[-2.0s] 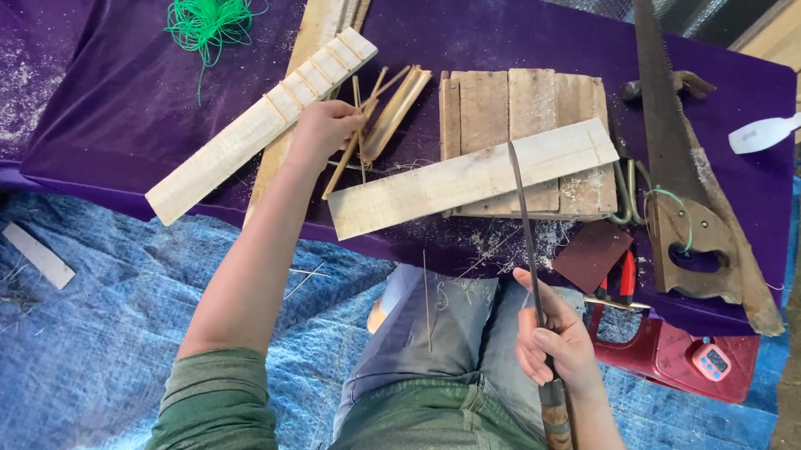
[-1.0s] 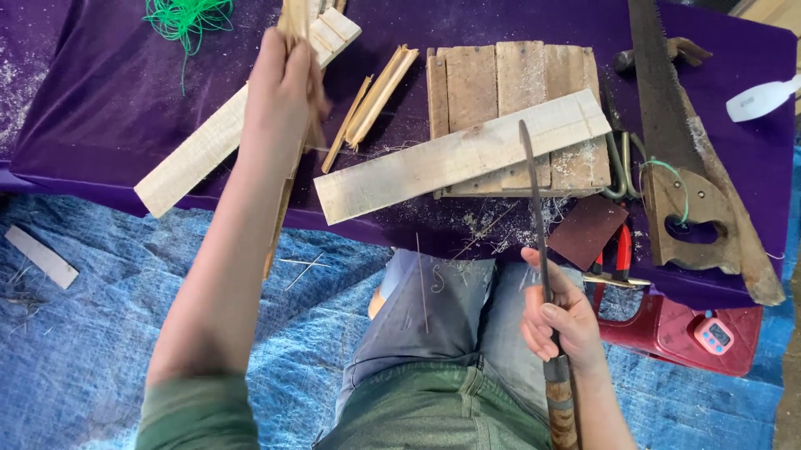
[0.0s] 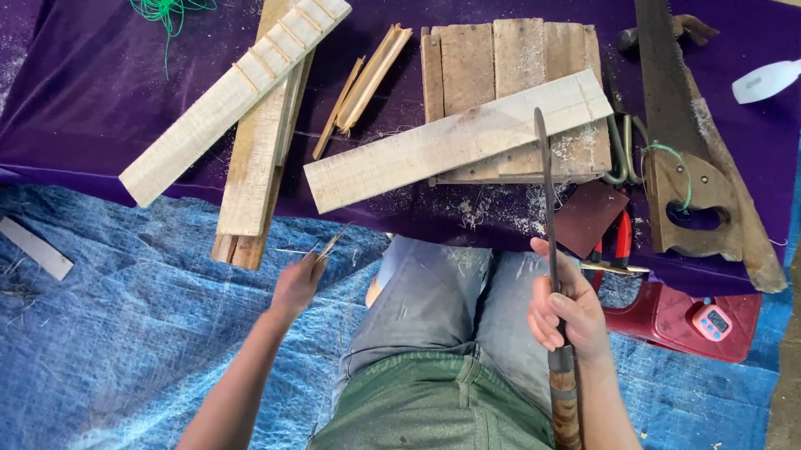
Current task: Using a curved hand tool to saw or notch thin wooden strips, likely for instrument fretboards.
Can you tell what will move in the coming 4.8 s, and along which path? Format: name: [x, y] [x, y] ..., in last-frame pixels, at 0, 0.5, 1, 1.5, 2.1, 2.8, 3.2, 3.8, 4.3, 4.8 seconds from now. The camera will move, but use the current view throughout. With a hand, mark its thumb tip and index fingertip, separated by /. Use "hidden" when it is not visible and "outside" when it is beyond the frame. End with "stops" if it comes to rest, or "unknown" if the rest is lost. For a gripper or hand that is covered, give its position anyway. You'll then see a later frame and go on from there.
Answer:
curved billhook knife: [554, 275] [573, 273] [547, 267] [561, 240] [585, 197] [602, 204] [708, 215] [731, 194] [686, 196] [707, 212]
plain pale plank with pencil marks: [458, 141] [458, 141] [458, 141] [458, 141] [458, 141] [458, 141] [450, 123] [473, 65] stops
bunch of thin bamboo slivers: [324, 252] [362, 282] [323, 63] [372, 10] [352, 54] [359, 26] stops
green-backed bamboo strip: hidden hidden hidden hidden hidden [359, 104] [451, 107] [542, 64] [527, 119] [566, 149]
left hand: [324, 266]/[322, 269] [355, 294]/[355, 306] [294, 96]/[311, 99] [340, 51]/[362, 19] [338, 106]/[330, 115] [352, 89]/[366, 81] [462, 149]/[440, 103] [527, 91]/[543, 97] [502, 112]/[510, 101] [541, 153]/[544, 150]
right hand: [550, 299]/[534, 241] [567, 302]/[554, 244] [543, 297]/[527, 240] [549, 291]/[535, 227] [575, 256]/[550, 194] [596, 244]/[554, 199] [715, 238]/[664, 187] [746, 219]/[668, 164] [688, 214]/[627, 159] [705, 225]/[669, 145]

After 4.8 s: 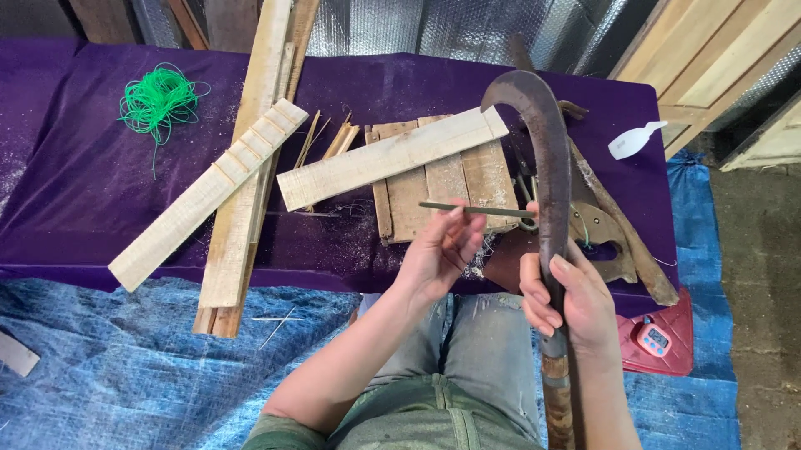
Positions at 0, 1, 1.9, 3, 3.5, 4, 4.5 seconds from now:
curved billhook knife: [553, 250] [534, 231] [507, 241] [520, 241] stops
green-backed bamboo strip: [476, 209] [491, 199] [480, 200] [489, 202] [490, 204] [489, 201] [489, 209]
left hand: [458, 214]/[461, 211] [491, 207]/[498, 195] [486, 214]/[487, 196] [484, 212]/[495, 201] stops
right hand: [551, 259]/[524, 206] [532, 230]/[507, 185] [507, 237]/[492, 188] [516, 240]/[502, 193] [511, 251]/[506, 194] [510, 245]/[503, 193] [517, 256]/[507, 207]

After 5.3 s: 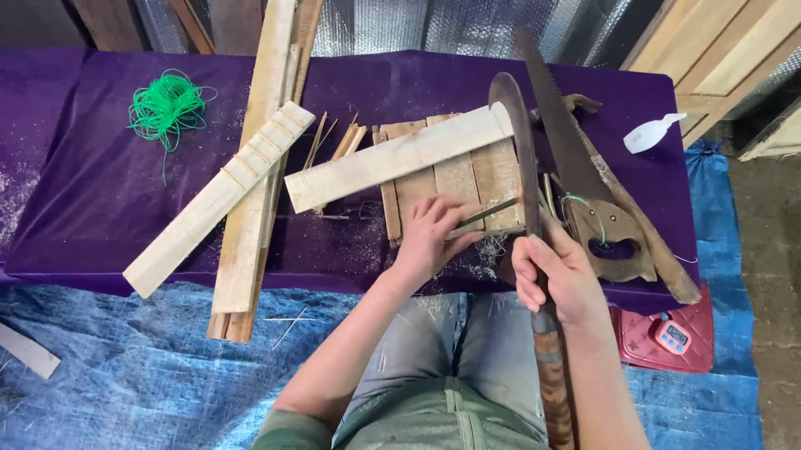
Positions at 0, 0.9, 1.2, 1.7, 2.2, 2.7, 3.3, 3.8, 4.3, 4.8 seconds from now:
curved billhook knife: [534, 238] [499, 247] [496, 247] [499, 249] [503, 248] [503, 251] [507, 254] [505, 254] stops
left hand: [484, 238]/[474, 216] [469, 217]/[482, 219] [468, 220]/[479, 215] [470, 223]/[482, 214] [473, 222]/[484, 212] [478, 224]/[492, 212] [475, 228]/[487, 218] [474, 228]/[487, 216] stops
right hand: [530, 237]/[514, 207] [496, 248]/[473, 206] [494, 252]/[471, 210] [499, 255]/[471, 219] [504, 254]/[472, 220] [503, 258]/[478, 215] [509, 265]/[473, 228] [507, 266]/[475, 224] [508, 265]/[477, 225] [501, 265]/[477, 225]

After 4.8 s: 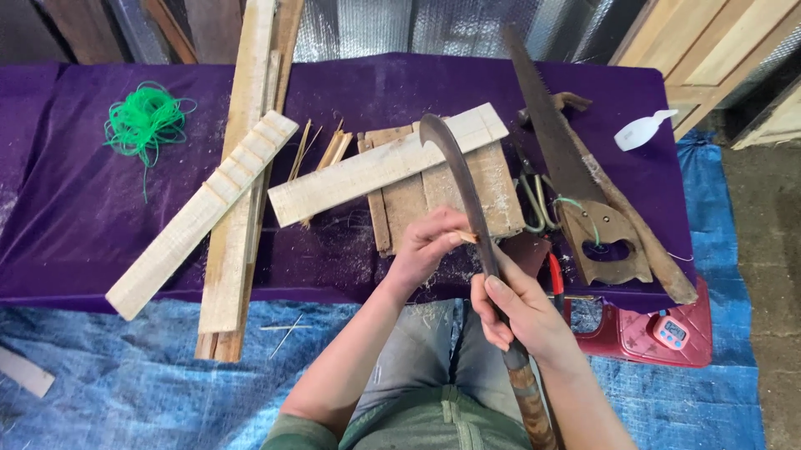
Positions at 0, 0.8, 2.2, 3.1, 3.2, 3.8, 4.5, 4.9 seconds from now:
curved billhook knife: [491, 270] [506, 264] [491, 244] [490, 241] [491, 241] [493, 250] stops
green-backed bamboo strip: [466, 236] [442, 214] [469, 205] stops
left hand: [465, 236]/[475, 219] [439, 215]/[445, 197] [470, 205]/[478, 206] [470, 205]/[478, 204] [470, 206]/[478, 203] [471, 211]/[479, 202] [465, 217]/[473, 212] [465, 215]/[477, 207]
right hand: [491, 278]/[465, 237] [502, 270]/[480, 222] [490, 247]/[469, 202] [491, 247]/[468, 205] [494, 246]/[470, 201] [490, 254]/[474, 205] stops

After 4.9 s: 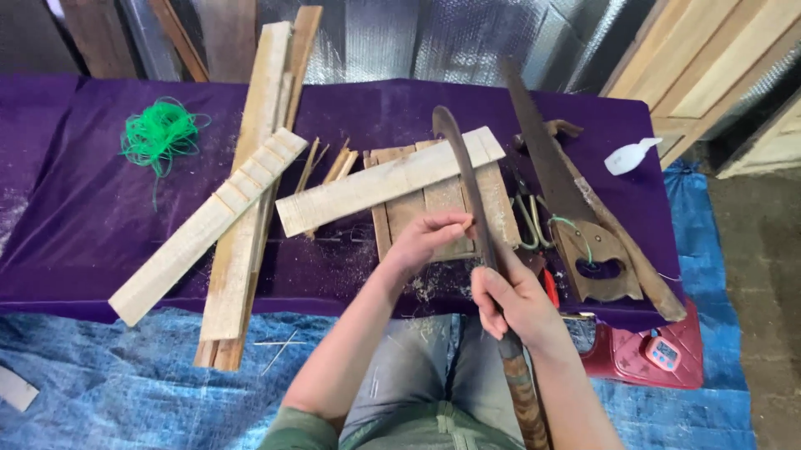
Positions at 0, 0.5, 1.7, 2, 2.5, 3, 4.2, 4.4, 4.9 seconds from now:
curved billhook knife: [489, 262] [482, 267] [490, 290] [521, 286] [529, 283] [512, 280] [528, 264] stops
green-backed bamboo strip: [469, 224] [466, 221] [482, 220] [524, 217] [529, 213] [518, 209] [492, 230] [479, 224] [421, 188]
split bamboo stick: hidden hidden hidden hidden [431, 244] [421, 208] stops
left hand: [466, 230]/[477, 223] [424, 217]/[413, 203] [495, 229]/[501, 213] [468, 206]/[480, 199] [405, 187]/[389, 162] [467, 227]/[468, 217] [485, 250]/[490, 244] [481, 241]/[475, 242] [435, 216]/[441, 224]
right hand: [485, 269]/[474, 222] [477, 262]/[474, 214] [485, 260]/[478, 229] [524, 254]/[502, 275] [545, 241]/[529, 290] [529, 231]/[510, 285] [535, 245]/[495, 229] [529, 251]/[500, 211] [535, 250]/[502, 217]

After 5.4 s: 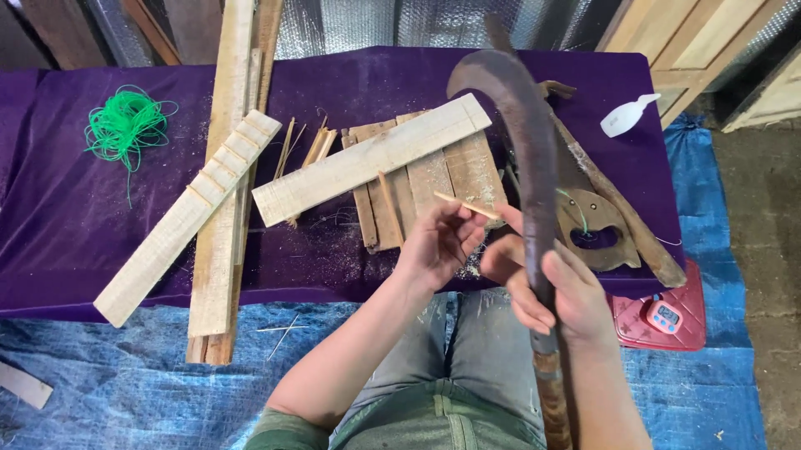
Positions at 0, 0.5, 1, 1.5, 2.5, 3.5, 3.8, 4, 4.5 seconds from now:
curved billhook knife: [541, 244] [505, 237] [473, 241] [477, 238] [486, 239] [491, 246] [479, 255] [471, 259] [499, 256]
green-backed bamboo strip: [467, 206] [458, 210] [445, 206] [452, 205] [460, 203] [456, 201] [458, 203] [463, 205] [531, 198]
left hand: [454, 205]/[460, 218] [464, 234]/[443, 194] [447, 210]/[448, 215] [452, 213]/[449, 218] [451, 212]/[459, 210] [452, 222]/[442, 202] [473, 219]/[465, 179] [470, 202]/[469, 194] [400, 186]/[402, 183]
right hand: [548, 253]/[497, 209] [507, 235]/[465, 209] [472, 242]/[446, 203] [477, 242]/[458, 195] [483, 248]/[471, 197] [488, 235]/[481, 190] [477, 245]/[472, 202] [466, 249]/[461, 210] [493, 242]/[481, 204]

